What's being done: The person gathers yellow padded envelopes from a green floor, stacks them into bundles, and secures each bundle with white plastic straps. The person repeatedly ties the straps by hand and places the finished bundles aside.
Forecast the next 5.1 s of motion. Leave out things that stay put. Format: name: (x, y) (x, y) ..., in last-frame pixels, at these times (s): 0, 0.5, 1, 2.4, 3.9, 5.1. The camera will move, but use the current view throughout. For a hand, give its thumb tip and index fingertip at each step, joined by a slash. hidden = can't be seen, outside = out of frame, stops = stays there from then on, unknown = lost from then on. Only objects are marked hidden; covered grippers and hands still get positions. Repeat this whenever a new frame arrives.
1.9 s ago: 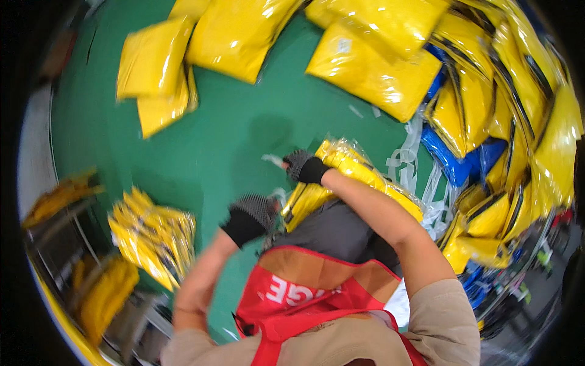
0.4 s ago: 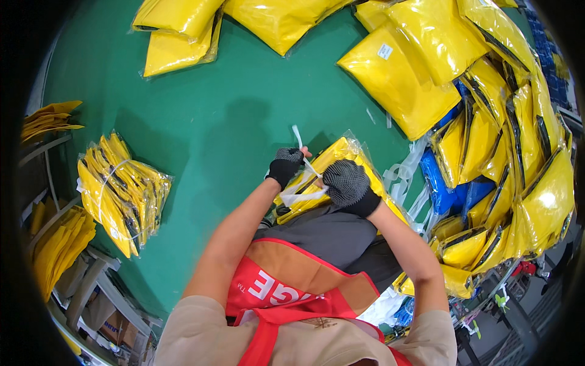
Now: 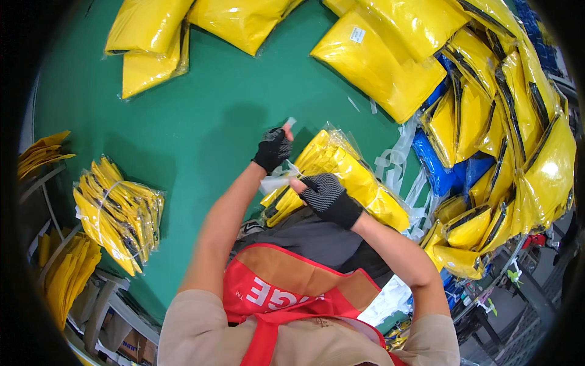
white plastic strap: (291, 169) (286, 158) (290, 147) (277, 168) (291, 162) (284, 161)
left hand: (287, 130)/(290, 140) (293, 156)/(296, 156) (295, 157)/(297, 158) (279, 138)/(291, 147) (289, 170)/(292, 162) (282, 153)/(285, 146)
right hand: (292, 178)/(304, 197) (257, 116)/(275, 126) (269, 184)/(277, 178) (279, 160)/(283, 157) (287, 168)/(289, 167) (285, 153)/(283, 150)

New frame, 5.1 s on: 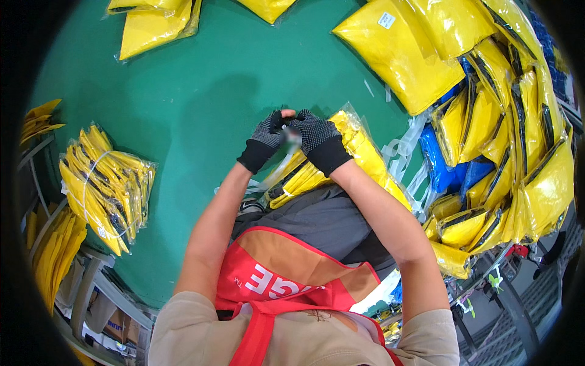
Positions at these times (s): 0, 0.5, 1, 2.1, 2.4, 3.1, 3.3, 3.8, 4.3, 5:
tied bundle of yellow envelopes: (336, 163) (336, 163) (336, 163) (355, 195) (343, 186) (340, 181) (337, 177) (342, 184) (341, 179) (340, 178)
white plastic strap: (291, 139) (285, 134) (267, 158) (312, 135) (301, 124) (302, 131) (305, 139) (300, 167) (325, 162) (257, 107)
left hand: (289, 130)/(292, 123) (271, 117)/(274, 117) (257, 103)/(264, 112) (339, 200)/(341, 189) (341, 189)/(345, 168) (345, 207)/(349, 181) (341, 209)/(344, 187) (352, 164)/(370, 144) (359, 118)/(365, 98) (232, 146)/(231, 150)
right hand: (293, 130)/(290, 127) (297, 137)/(296, 136) (285, 181)/(291, 182) (370, 229)/(382, 227) (391, 209)/(396, 198) (370, 223)/(379, 222) (361, 223)/(371, 222) (387, 198)/(399, 186) (397, 185)/(411, 177) (439, 242)/(436, 228)

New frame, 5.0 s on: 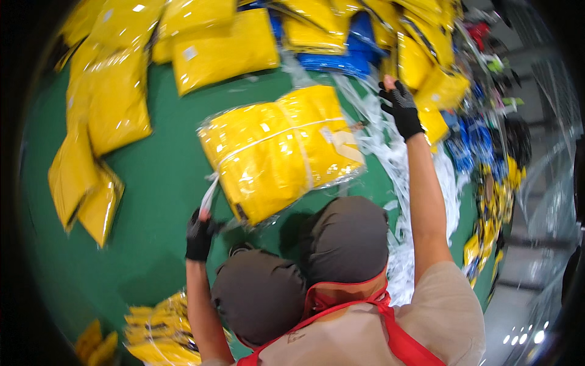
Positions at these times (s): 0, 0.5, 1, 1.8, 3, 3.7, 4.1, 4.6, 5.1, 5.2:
tied bundle of yellow envelopes: (282, 151) (282, 151) (282, 151) (282, 151) (228, 156) (120, 266) (120, 234) stops
white plastic strap: (212, 188) (199, 216) (229, 193) (219, 190) (268, 221) (268, 221) (268, 221) (290, 188) (279, 155) (252, 146)
orange-handled snips: (357, 126) (374, 123) (388, 120) (211, 202) hidden (249, 126) (366, 140) (351, 137) (377, 138) (355, 143)
left hand: (203, 212)/(209, 218) (203, 272)/(200, 272) (230, 218)/(220, 203) (178, 220)/(181, 224) (153, 191)/(179, 172) (110, 265)/(99, 257) (225, 193)/(219, 187) (329, 152)/(325, 118) (331, 118)/(318, 126) (279, 58)/(267, 63)
right hand: (389, 84)/(381, 84) (349, 127)/(352, 128) (388, 119)/(387, 121) (209, 195)/(217, 217) (324, 101)/(308, 101) (251, 139)/(249, 137) (356, 141)/(356, 144) (368, 135)/(359, 133) (378, 133)/(372, 130) (360, 140)/(360, 136)

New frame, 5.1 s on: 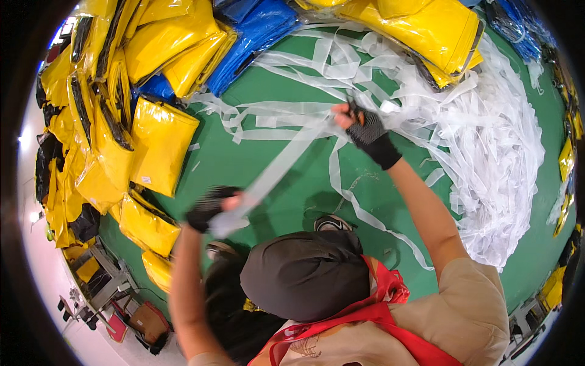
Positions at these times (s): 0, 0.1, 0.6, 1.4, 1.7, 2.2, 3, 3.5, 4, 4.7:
white plastic strap: (283, 165) (254, 174) (280, 202) (293, 203) (281, 182) (273, 143) (218, 189) (244, 198) (234, 192) (197, 246)
orange-handled snips: (353, 110) (335, 126) (529, 133) (323, 188) (250, 184) (377, 74) (390, 69) (333, 101) (319, 98) (291, 129)
yellow plastic-wrapped envelope: (157, 272) (157, 272) (157, 272) (157, 272) (157, 272) (157, 272) (157, 272) (157, 272) (157, 263) (240, 176)
left hand: (233, 195)/(242, 192) (155, 194)/(160, 193) (101, 242)/(101, 241) (112, 215)/(113, 213) (234, 217)/(221, 196) (147, 207)/(139, 199) (181, 233)/(180, 227) (159, 264)/(159, 271) (162, 278)/(163, 274) (204, 223)/(199, 225)
right hand: (335, 120)/(332, 112) (327, 134)/(329, 119) (519, 132)/(524, 131) (327, 189)/(334, 179) (268, 181)/(274, 174) (385, 72)/(395, 63) (410, 83)/(402, 65) (351, 105)/(348, 87) (332, 96)/(339, 81) (233, 170)/(230, 141)

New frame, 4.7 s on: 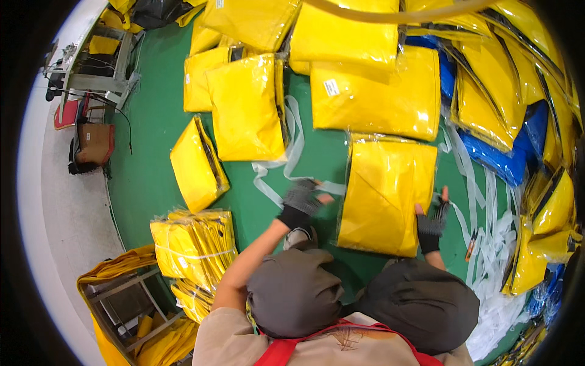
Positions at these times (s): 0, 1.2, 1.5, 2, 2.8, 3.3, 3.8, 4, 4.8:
yellow plastic-wrapped envelope: (388, 197) (398, 206) (400, 209) (400, 209) hidden hidden hidden hidden hidden
yellow plastic-wrapped envelope: (247, 108) (395, 195) (399, 189) (399, 189) (399, 189) (399, 189) (399, 189) hidden hidden
yellow plastic-wrapped envelope: (198, 165) (198, 165) (198, 165) (212, 154) (144, 171) (184, 153) (250, 57) (452, 132) (485, 181)
yellow plastic-wrapped envelope: (346, 32) (346, 32) (346, 32) (338, 19) (202, 138) (214, 147) (261, 62) (376, 133) (412, 193)
left hand: (319, 192)/(308, 183) (356, 197)/(358, 195) (248, 157)/(237, 156) (208, 161)/(214, 166) (181, 169)/(191, 154) (183, 171)/(196, 159) (153, 114)/(179, 91) (281, 164)/(288, 143) (435, 195)/(448, 150)
right hand: (416, 208)/(437, 190) (427, 218)/(447, 185) (456, 218)/(471, 197) (396, 31)/(405, 41) (231, 140)/(235, 121) (202, 124)/(221, 116) (271, 17)/(289, 23) (455, 188)/(462, 152) (424, 238)/(451, 195)

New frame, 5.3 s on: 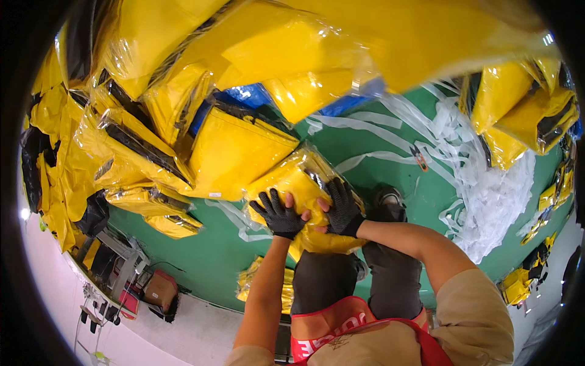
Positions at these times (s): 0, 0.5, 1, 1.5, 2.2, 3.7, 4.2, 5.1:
yellow plastic-wrapped envelope: (302, 199) (284, 192) (279, 206) hidden hidden hidden hidden hidden
yellow plastic-wrapped envelope: (300, 201) (290, 188) (290, 184) (284, 185) (284, 185) (284, 185) (284, 185) hidden
yellow plastic-wrapped envelope with label: (238, 154) (238, 154) (238, 154) (238, 154) (231, 152) (212, 253) (296, 240) (291, 191)
yellow plastic-wrapped envelope with label: (178, 102) (178, 102) (178, 102) (141, 136) (162, 71) (205, 217) (300, 249) (286, 194)
left hand: (310, 209)/(289, 191) (310, 193)/(295, 179) (297, 190)/(285, 178) (177, 163)/(179, 155) (220, 182)/(213, 173) (149, 278)/(145, 252) (267, 242)/(271, 231) (289, 183)/(270, 168)
right hand: (319, 229)/(319, 197) (324, 188)/(326, 171) (322, 184)/(319, 168) (234, 140)/(239, 125) (125, 122)/(126, 105) (158, 272)/(145, 202) (308, 252)/(315, 208) (321, 205)/(335, 171)

